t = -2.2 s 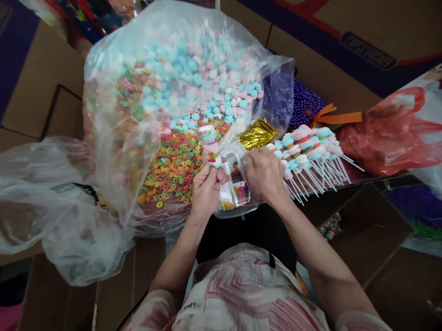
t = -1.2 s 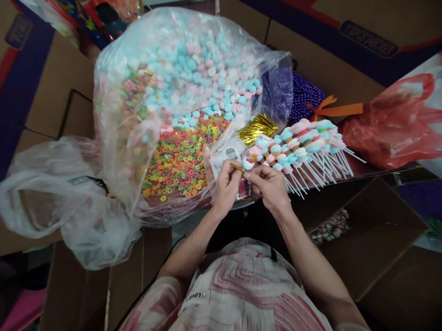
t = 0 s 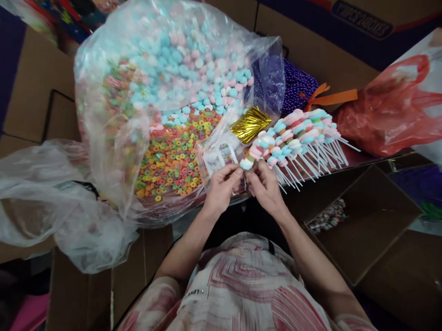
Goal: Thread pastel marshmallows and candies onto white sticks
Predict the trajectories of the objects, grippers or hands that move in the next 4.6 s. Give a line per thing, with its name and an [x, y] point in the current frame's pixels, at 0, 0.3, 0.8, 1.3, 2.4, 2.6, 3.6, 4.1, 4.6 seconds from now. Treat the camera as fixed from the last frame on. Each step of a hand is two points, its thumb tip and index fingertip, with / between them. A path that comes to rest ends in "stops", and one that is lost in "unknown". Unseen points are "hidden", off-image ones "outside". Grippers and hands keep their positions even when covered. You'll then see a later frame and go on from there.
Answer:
wrapped marshmallow skewer: [251, 157] [244, 148] [254, 148] [267, 170] hidden hidden hidden hidden hidden
gold twist tie: [243, 172] [238, 167] [247, 170] [267, 188] hidden hidden hidden hidden hidden
clear printed candy wrapper: hidden hidden hidden hidden [231, 173] [235, 172] [244, 172] [247, 174] [247, 171]
left hand: [246, 168]/[242, 170] [247, 162]/[240, 168] [248, 162]/[248, 167] [267, 184]/[265, 194] [227, 168]/[229, 170] [231, 167]/[231, 169] [245, 164]/[238, 167] [242, 166]/[237, 171] [235, 159]/[231, 166]
right hand: [246, 170]/[247, 175] [247, 176]/[237, 171] [252, 171]/[247, 175] [276, 188]/[267, 191] [260, 195]/[255, 193] [245, 181]/[246, 176] [251, 171]/[258, 187] [264, 169]/[265, 187] [271, 164]/[271, 186]

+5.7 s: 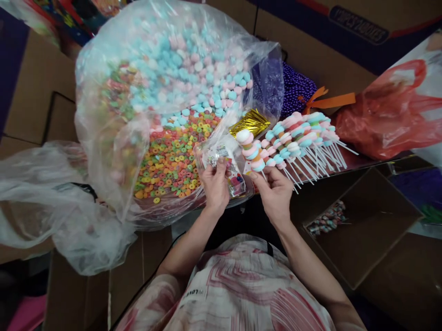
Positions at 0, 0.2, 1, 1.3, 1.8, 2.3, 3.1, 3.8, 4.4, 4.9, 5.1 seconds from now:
clear printed candy wrapper: [233, 168] [235, 168] [236, 167] [240, 163] [235, 161] [235, 159] [232, 162] [229, 161] [233, 160] [229, 161] [228, 158]
pastel marshmallow and candy skewer: [251, 152] [270, 147] [268, 148] [278, 142] [283, 148] [269, 174] [263, 177] [251, 177] [250, 174] [242, 171] [243, 172]
right hand: [249, 172]/[254, 177] [252, 170]/[253, 177] [255, 172]/[260, 184] [259, 167]/[263, 181] [274, 171]/[276, 188] [285, 192]/[277, 194] [279, 193]/[276, 198] [265, 191]/[262, 194] [264, 188]/[262, 196] [258, 186]/[252, 191] [256, 187]/[252, 191]

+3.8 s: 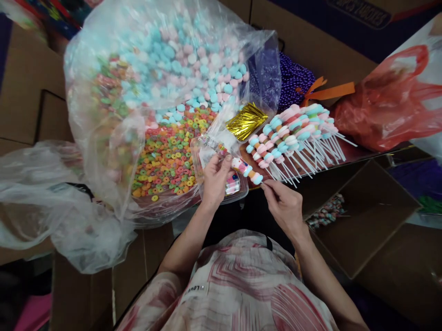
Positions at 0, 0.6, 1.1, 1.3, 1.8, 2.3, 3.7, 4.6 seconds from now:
pastel marshmallow and candy skewer: [249, 172] [248, 170] [240, 166] [241, 167] [241, 166] [237, 166] [228, 166] [228, 162]
right hand: [264, 186]/[260, 189] [262, 183]/[261, 191] [256, 181]/[251, 186] [254, 182]/[250, 187] [257, 180]/[249, 181] [251, 181]/[247, 184] [240, 177]/[243, 187] [237, 173]/[242, 185]

